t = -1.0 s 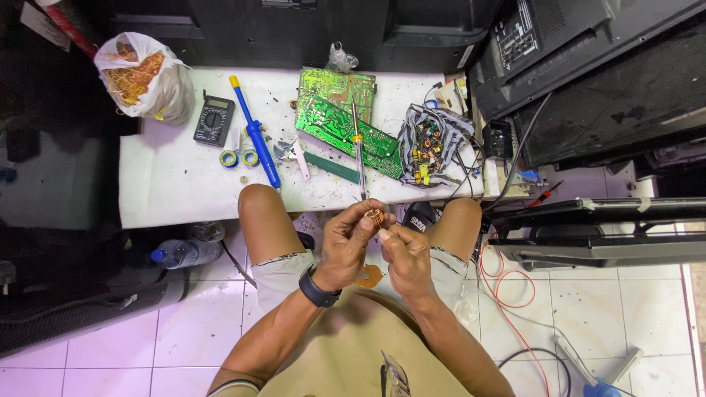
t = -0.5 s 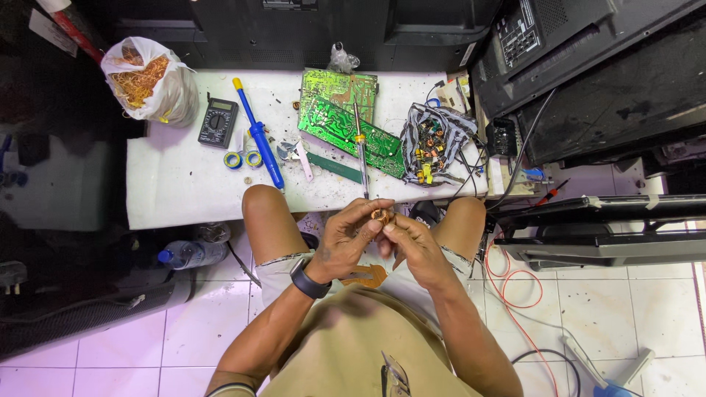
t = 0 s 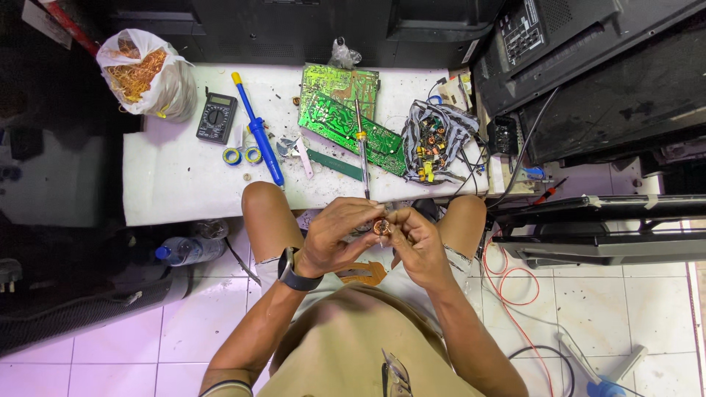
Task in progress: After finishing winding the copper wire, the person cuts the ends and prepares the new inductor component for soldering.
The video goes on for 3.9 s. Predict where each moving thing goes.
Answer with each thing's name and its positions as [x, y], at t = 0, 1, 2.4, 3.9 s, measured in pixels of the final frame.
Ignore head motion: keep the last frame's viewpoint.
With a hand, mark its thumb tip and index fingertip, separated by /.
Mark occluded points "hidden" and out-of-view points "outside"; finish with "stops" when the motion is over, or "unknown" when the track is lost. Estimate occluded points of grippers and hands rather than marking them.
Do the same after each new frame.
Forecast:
left hand: [383, 236]/[381, 213] [383, 232]/[377, 212] [371, 203]/[384, 224] [395, 235]/[384, 211]

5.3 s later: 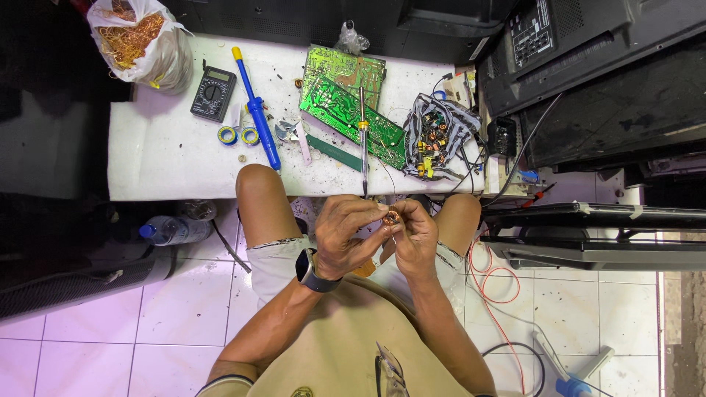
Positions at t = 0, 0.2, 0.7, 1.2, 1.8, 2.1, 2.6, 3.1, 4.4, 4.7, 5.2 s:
copper-wound toroidal inductor: [392, 218] [389, 217] [385, 216] [383, 217] [389, 221] [391, 224] [389, 220] [388, 215] [375, 216] [397, 218] [438, 226]
left hand: [391, 223]/[387, 211] [393, 224]/[385, 210] [391, 223]/[381, 209] [392, 224]/[378, 211] [389, 226]/[391, 211] [390, 232]/[391, 211] [388, 227]/[386, 208] [385, 225]/[384, 204] [380, 220]/[373, 205] [402, 223]/[397, 208] [431, 230]/[434, 215]
right hand: [393, 225]/[391, 215] [394, 226]/[390, 216] [392, 220]/[392, 212] [388, 223]/[393, 214] [400, 219]/[397, 216] [403, 220]/[398, 217] [398, 217]/[391, 214] [398, 221]/[391, 215] [394, 221]/[389, 213] [393, 228]/[407, 216] [429, 232]/[442, 223]

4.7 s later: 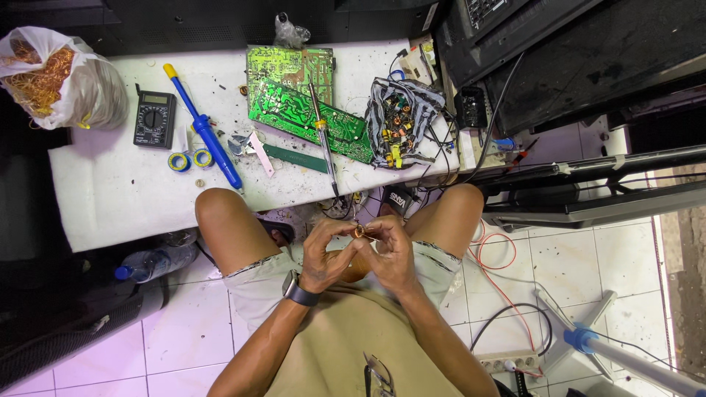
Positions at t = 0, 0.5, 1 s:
copper-wound toroidal inductor: [359, 232] [404, 233] [455, 243]
left hand: [363, 238]/[355, 223] [396, 239]/[397, 222] [447, 241]/[449, 236]
right hand: [357, 241]/[371, 225] [395, 240]/[408, 227] [449, 246]/[463, 233]

